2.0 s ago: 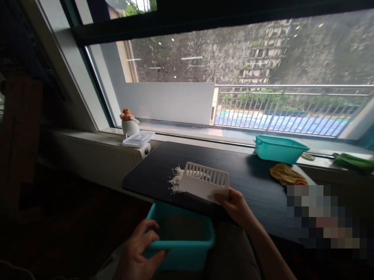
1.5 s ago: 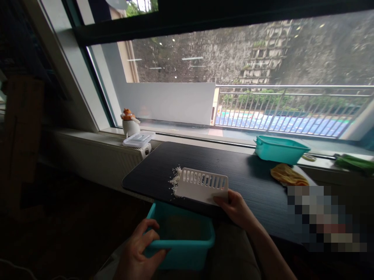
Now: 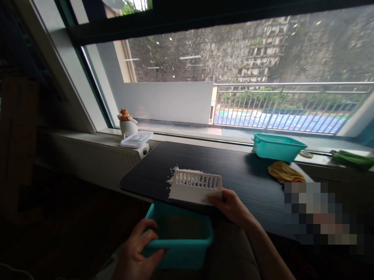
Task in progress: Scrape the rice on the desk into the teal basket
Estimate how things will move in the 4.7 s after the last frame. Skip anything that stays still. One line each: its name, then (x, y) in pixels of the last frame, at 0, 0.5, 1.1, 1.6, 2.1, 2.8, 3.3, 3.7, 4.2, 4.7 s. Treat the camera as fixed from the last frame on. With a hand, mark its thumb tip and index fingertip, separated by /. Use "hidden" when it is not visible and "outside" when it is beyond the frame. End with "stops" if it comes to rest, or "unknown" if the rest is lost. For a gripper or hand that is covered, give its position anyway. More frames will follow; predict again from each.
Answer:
white slotted plastic scraper: (196, 187) (201, 181) (198, 182) (197, 185) (195, 190) (191, 184) (191, 186) (191, 186) (193, 181) (195, 178)
right hand: (208, 198)/(204, 193) (210, 193)/(207, 189) (208, 194)/(206, 190) (207, 196)/(204, 191) (207, 199)/(203, 193) (201, 194)/(199, 190) (201, 195)/(198, 190) (203, 195)/(200, 189) (202, 191)/(201, 186) (202, 190)/(202, 186)

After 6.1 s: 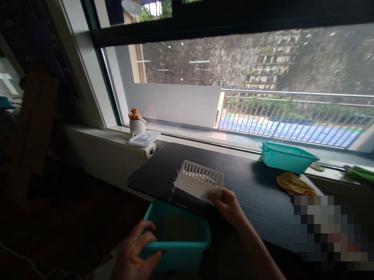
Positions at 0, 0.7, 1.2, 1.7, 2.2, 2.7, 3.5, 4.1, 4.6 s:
white slotted plastic scraper: (200, 181) (193, 190) (213, 179) (207, 178) (217, 188) (227, 196) (211, 199) (213, 192) (210, 199)
teal plastic basket: (176, 234) (175, 234) (181, 237) (182, 238) (181, 237) (182, 239) stops
pile of white rice: (175, 185) (183, 172) (183, 180) (184, 181) (185, 182) (188, 183) (186, 182) stops
left hand: (158, 245)/(155, 251) (156, 245)/(153, 251) (162, 249)/(158, 254) (164, 248)/(159, 254) (162, 249)/(158, 253) (163, 251)/(159, 255) (170, 249)/(162, 255) (166, 251)/(161, 255) (166, 249)/(161, 255)
right hand: (208, 193)/(207, 188) (204, 200)/(201, 196) (219, 193)/(217, 189) (216, 189)/(213, 184) (226, 201)/(222, 195) (236, 209)/(232, 202) (223, 211)/(218, 202) (225, 206)/(220, 200) (224, 210)/(218, 202)

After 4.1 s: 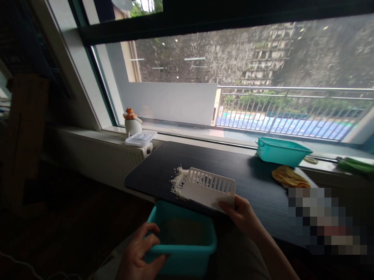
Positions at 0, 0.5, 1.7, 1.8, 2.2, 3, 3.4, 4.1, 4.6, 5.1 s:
white slotted plastic scraper: (209, 189) (207, 195) (190, 173) (188, 175) (196, 182) (197, 188) (196, 189) (196, 191) (195, 186) (191, 186)
teal plastic basket: (181, 237) (181, 237) (178, 234) (178, 234) (178, 235) (181, 237) (180, 236) (179, 236) (177, 234) (175, 232)
pile of white rice: (180, 181) (182, 179) (179, 189) (177, 190) (173, 193) (168, 189) (167, 189) (167, 189) (167, 190) (164, 189)
left hand: (164, 248)/(159, 253) (164, 247)/(159, 252) (158, 247)/(155, 252) (158, 247)/(154, 252) (159, 247)/(156, 252) (161, 250)/(157, 255) (160, 248)/(157, 254) (161, 248)/(157, 254) (160, 246)/(156, 252) (157, 244)/(153, 251)
right hand: (220, 202)/(217, 196) (220, 205)/(215, 198) (198, 184)/(196, 179) (197, 187)/(195, 182) (205, 194)/(202, 189) (208, 200)/(203, 194) (209, 201)/(203, 194) (209, 202)/(203, 194) (206, 199)/(202, 193) (202, 199)/(198, 194)

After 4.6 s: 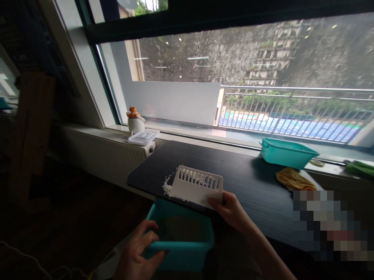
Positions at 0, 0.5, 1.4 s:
white slotted plastic scraper: (198, 186) (193, 186) (187, 185)
teal plastic basket: (179, 234) (177, 232) (172, 230)
pile of white rice: (169, 189) (166, 188) (172, 198)
left hand: (162, 245)/(158, 251) (159, 244)/(155, 250) (155, 241)/(152, 247)
right hand: (209, 199)/(204, 193) (205, 200)/(201, 194) (198, 198)/(195, 196)

